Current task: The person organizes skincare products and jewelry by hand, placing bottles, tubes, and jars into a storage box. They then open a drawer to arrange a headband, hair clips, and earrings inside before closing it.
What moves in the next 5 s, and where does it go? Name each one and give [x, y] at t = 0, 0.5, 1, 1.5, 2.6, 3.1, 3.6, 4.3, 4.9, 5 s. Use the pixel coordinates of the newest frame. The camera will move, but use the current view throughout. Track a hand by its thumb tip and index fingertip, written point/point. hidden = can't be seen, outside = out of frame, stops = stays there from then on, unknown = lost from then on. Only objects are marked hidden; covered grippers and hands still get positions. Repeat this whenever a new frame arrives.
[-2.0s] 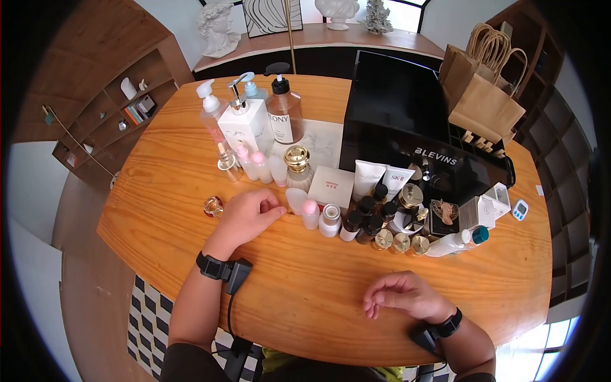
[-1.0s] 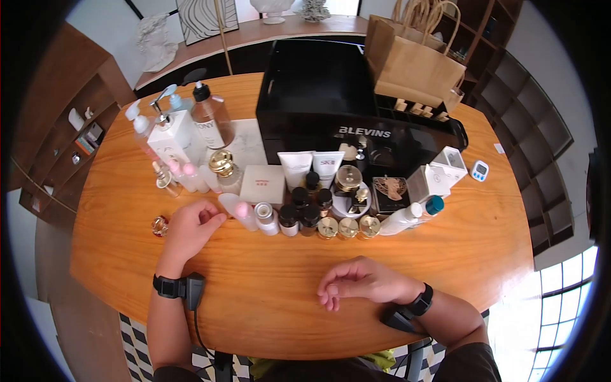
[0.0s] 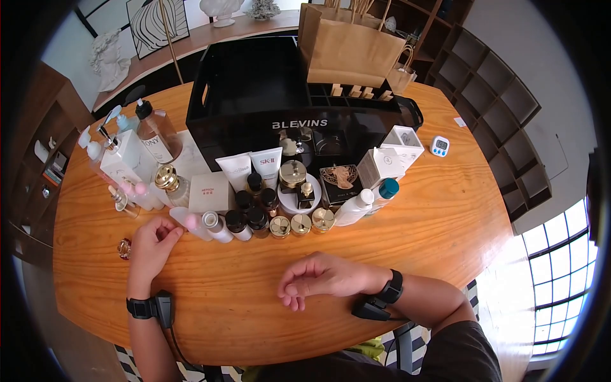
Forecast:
left hand: [178, 230]/[173, 234] [178, 231]/[172, 234] [179, 232]/[172, 234] [172, 233]/[169, 229] [175, 236]/[169, 232] [176, 236]/[170, 229] [176, 236]/[168, 223] [158, 214]/[157, 219] [167, 191]/[156, 169] [172, 190]/[160, 167]

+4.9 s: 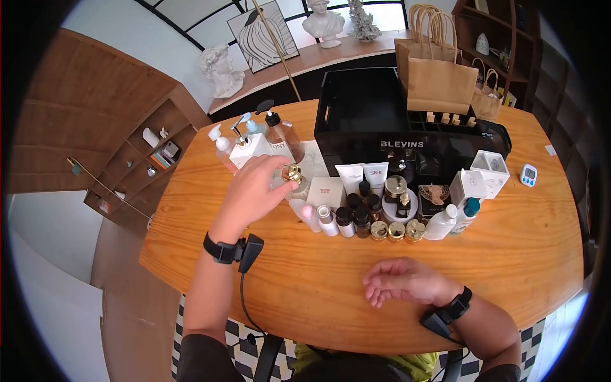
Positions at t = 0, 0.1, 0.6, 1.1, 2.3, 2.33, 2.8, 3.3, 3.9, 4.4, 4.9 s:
ribbed perfume bottle with gold cap: [297, 182] [297, 182] [295, 182] [288, 173] [364, 278] [367, 277] [412, 261] [420, 256] [416, 262] [414, 266] [462, 268]
left hand: [292, 182]/[285, 165] [296, 183]/[288, 164] [296, 184]/[286, 173] [281, 162]/[272, 162] [367, 288]/[373, 262] [370, 287]/[375, 262] [396, 273]/[398, 247] [393, 299]/[402, 266] [392, 292]/[399, 273] stops
right hand: [378, 281]/[366, 283] [377, 281]/[365, 283] [377, 282]/[365, 283] [377, 283]/[365, 285] [397, 328]/[399, 312] [399, 316]/[402, 297] [391, 286]/[385, 259] [395, 281]/[395, 239] [390, 293]/[397, 237] [411, 267]/[420, 229] [469, 271]/[478, 247]

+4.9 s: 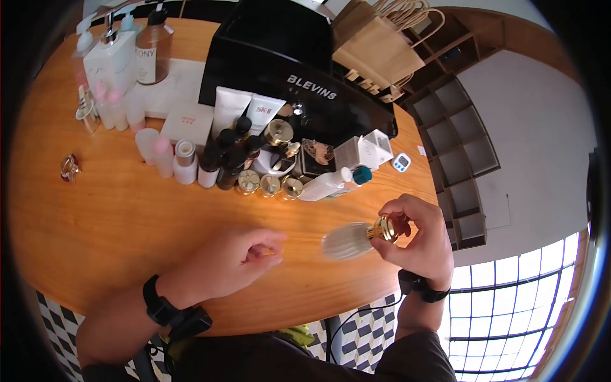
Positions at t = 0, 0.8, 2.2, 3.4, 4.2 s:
ribbed perfume bottle with gold cap: [359, 237] [384, 174] [414, 150] [393, 126] [406, 120]
left hand: [277, 263]/[280, 243] [275, 255]/[280, 256] [281, 265]/[279, 262] stops
right hand: [376, 241]/[386, 218] [390, 174]/[394, 160] [423, 145]/[426, 134] [398, 120]/[404, 109] [423, 112]/[428, 105]

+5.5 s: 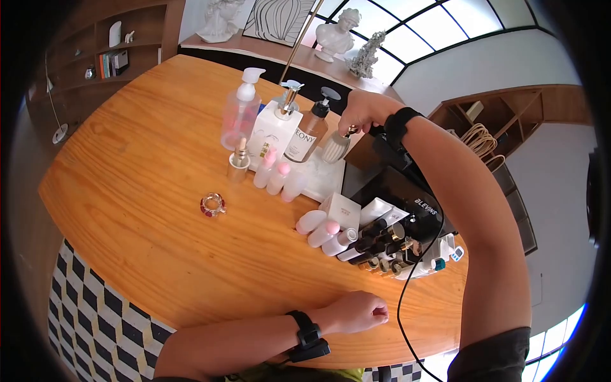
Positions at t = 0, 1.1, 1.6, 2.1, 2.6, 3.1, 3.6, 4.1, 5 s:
clear bottle with teal cap: [433, 267] [433, 267] [433, 267] [433, 267] [433, 267] [433, 267] [433, 267] [436, 270] [451, 272]
right hand: [342, 135]/[355, 130] [333, 138]/[343, 129] [338, 137]/[348, 129] [433, 152]/[437, 148] [462, 257]/[464, 252] [429, 280]/[441, 267] [434, 277]/[449, 259] [434, 277]/[448, 265] [454, 272]/[467, 252]

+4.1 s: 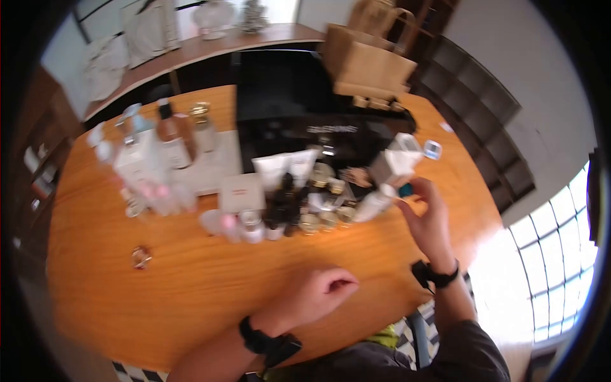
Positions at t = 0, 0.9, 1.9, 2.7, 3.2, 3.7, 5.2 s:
clear bottle with teal cap: [400, 193] [417, 191] [207, 134] [217, 140] [221, 146] [221, 146] hidden
frosted squeeze bottle with pink cap: [211, 222] [211, 222] [211, 222] [211, 222] [211, 222] [211, 222] [222, 184]
left hand: [353, 288]/[352, 283] [353, 287]/[353, 282] [350, 288]/[350, 284] [348, 290]/[348, 287] [350, 289]/[350, 284] [350, 302]/[350, 299] [233, 192]/[225, 169]
right hand: [401, 204]/[411, 181] [421, 190]/[426, 157] [199, 124]/[199, 111] [213, 137]/[216, 114] [205, 134]/[211, 115] [337, 350]/[317, 340] [344, 282]/[330, 289]

